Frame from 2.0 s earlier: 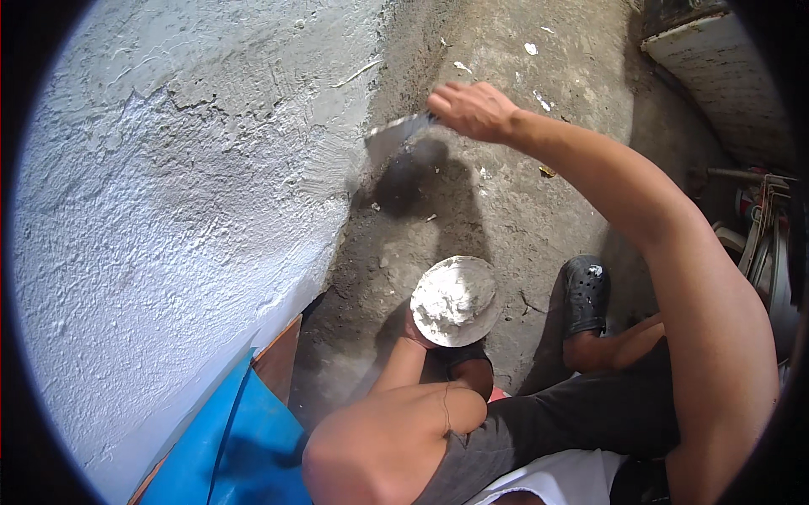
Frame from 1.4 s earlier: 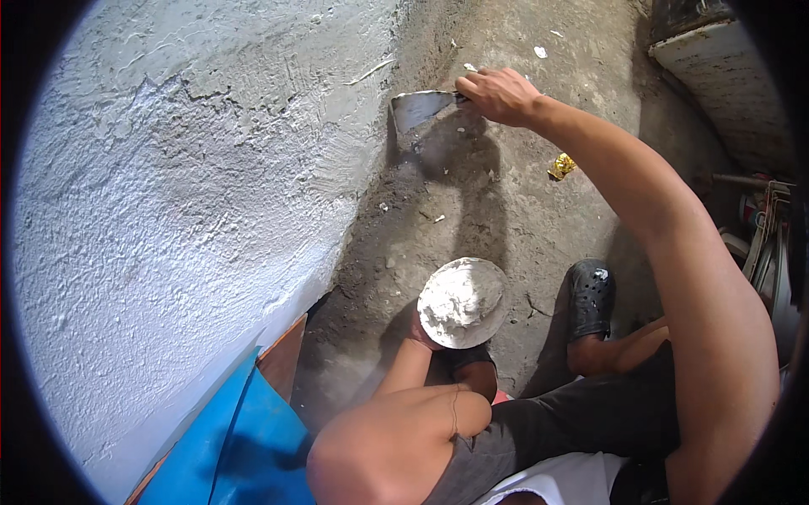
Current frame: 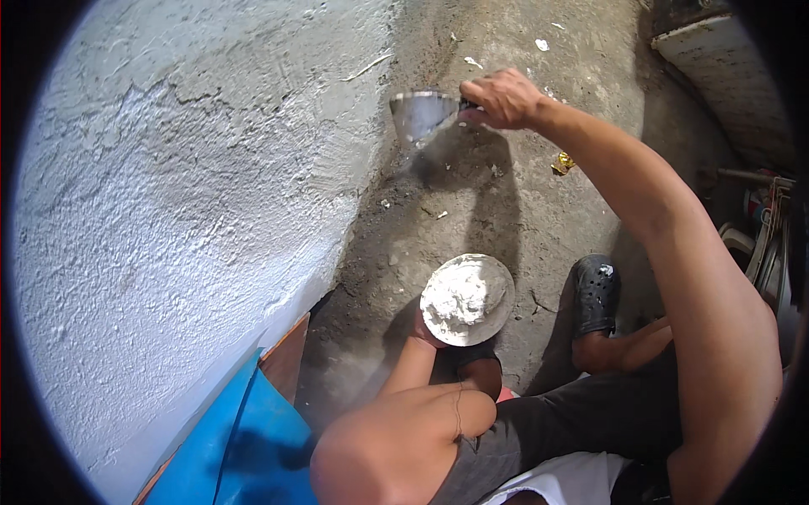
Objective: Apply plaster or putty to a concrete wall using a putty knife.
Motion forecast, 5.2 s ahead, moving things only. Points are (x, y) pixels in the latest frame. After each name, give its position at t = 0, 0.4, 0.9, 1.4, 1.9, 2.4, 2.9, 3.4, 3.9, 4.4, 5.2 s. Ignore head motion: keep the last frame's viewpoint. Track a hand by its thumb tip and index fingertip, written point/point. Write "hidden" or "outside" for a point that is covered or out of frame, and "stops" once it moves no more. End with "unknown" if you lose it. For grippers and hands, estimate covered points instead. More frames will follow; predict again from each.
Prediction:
metal putty knife with black handle: (431, 111) (385, 144) (437, 141) (418, 154) (371, 166) (409, 145) (462, 67) (530, 105) (524, 98) (480, 117) (469, 198)
round white container of plaster: hidden (468, 302) (465, 299) (464, 299) (462, 301) (463, 301) (463, 297) (453, 293) (443, 229) (445, 185) (453, 210)
right hand: (460, 111)/(473, 93) (417, 132)/(426, 108) (477, 129)/(471, 113) (456, 146)/(458, 122) (419, 153)/(423, 136) (447, 124)/(450, 118) (505, 55)/(499, 44) (580, 88)/(572, 78) (573, 126)/(573, 103) (548, 159)/(545, 123) (542, 216)/(539, 188)

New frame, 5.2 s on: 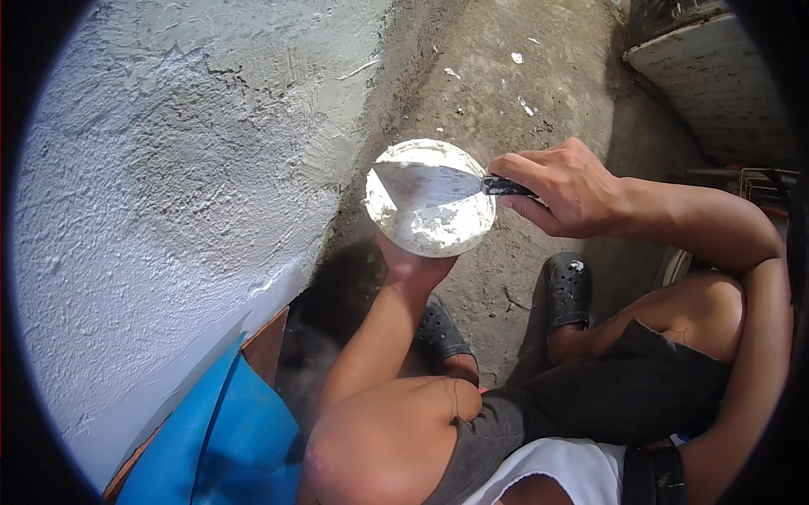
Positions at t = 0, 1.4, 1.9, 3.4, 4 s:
metal putty knife with black handle: (445, 186) (450, 200) (462, 200) (393, 147) (382, 128)
round white container of plaster: (430, 202) (429, 202) (420, 198) (440, 292) (436, 294)
left hand: (388, 187)/(434, 161) (383, 190)/(430, 166) (385, 191)/(424, 164) (417, 271)/(449, 262) (408, 277)/(435, 265)
right hand: (512, 202)/(509, 177) (515, 213)/(505, 191) (510, 212)/(506, 217) (427, 127)/(418, 119) (426, 108)/(422, 102)

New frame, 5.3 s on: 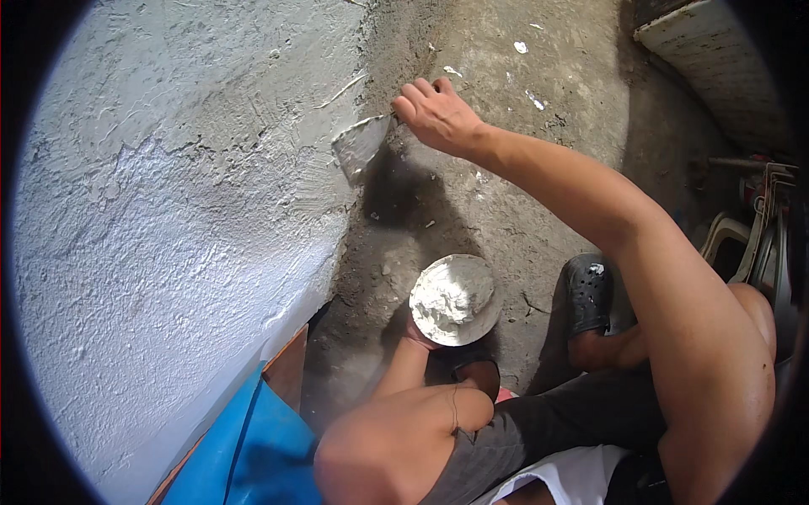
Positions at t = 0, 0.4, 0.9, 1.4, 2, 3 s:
metal putty knife with black handle: (365, 140) (398, 139) (396, 131) (391, 162) (362, 156) (372, 170)
right hand: (413, 116)/(408, 109) (440, 121)/(435, 114) (444, 116)/(440, 107) (430, 159)/(432, 136) (409, 155)/(415, 137) (412, 158)/(412, 139)

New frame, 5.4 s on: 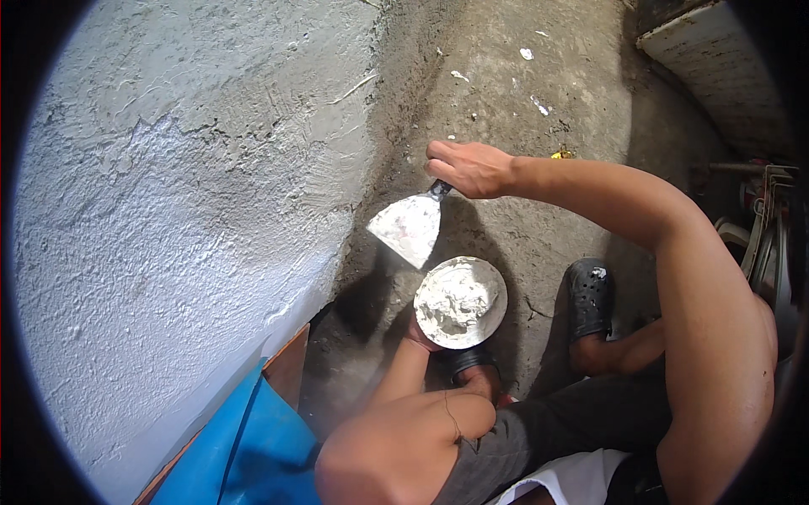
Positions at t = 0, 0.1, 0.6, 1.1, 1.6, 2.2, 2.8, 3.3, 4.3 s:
metal putty knife with black handle: (413, 222) (404, 218) (395, 189) (383, 167) (383, 144) (384, 169) (392, 147) (390, 168) (425, 111)
right hand: (443, 179)/(440, 171) (444, 187)/(443, 175) (441, 186)/(431, 167) (420, 150)/(414, 134) (412, 120)/(413, 104) (422, 144)/(424, 133) (433, 126)/(446, 112) (429, 150)/(437, 137) (462, 114)/(475, 105)

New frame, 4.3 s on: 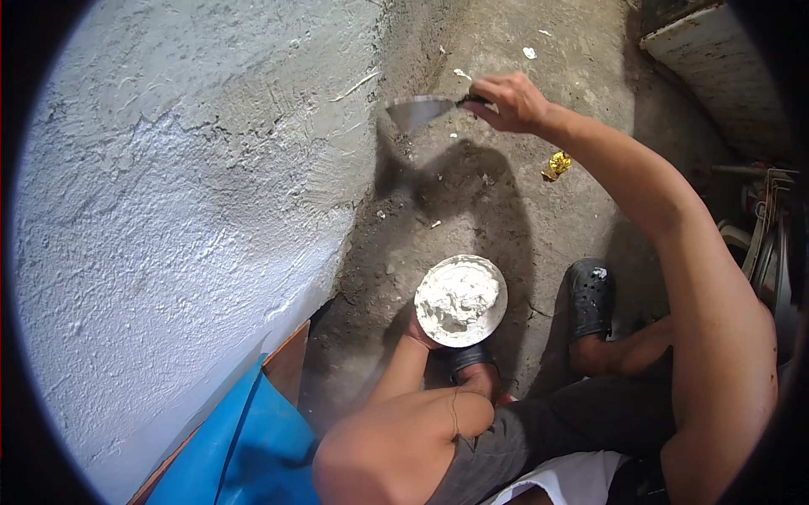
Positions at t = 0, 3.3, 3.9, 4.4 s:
metal putty knife with black handle: (429, 109) (398, 134) (423, 101) (399, 139)
right hand: (466, 112)/(478, 104) (432, 114)/(437, 91) (451, 88)/(459, 69) (427, 123)/(431, 102)

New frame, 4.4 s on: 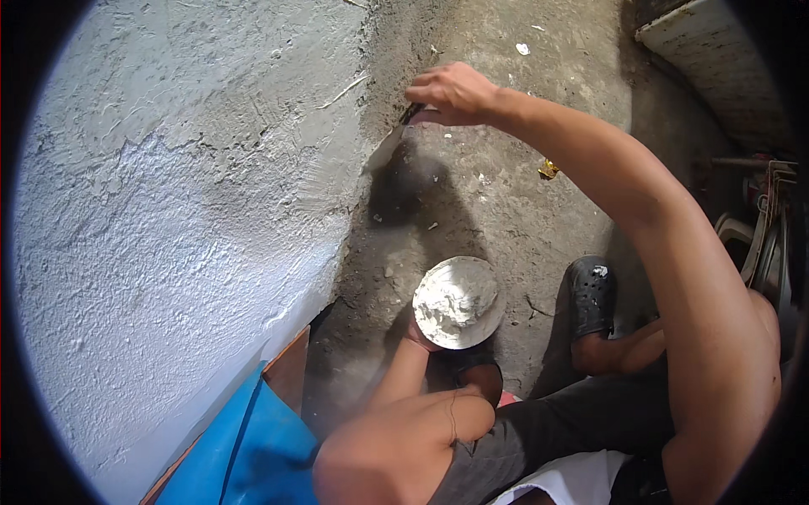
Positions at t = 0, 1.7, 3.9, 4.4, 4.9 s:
metal putty knife with black handle: (391, 141) (426, 88) (445, 119) (392, 123) (375, 155)
right hand: (418, 124)/(422, 103) (466, 84)/(482, 74) (470, 109)/(492, 98) (420, 114)/(430, 91) (405, 141)/(414, 116)

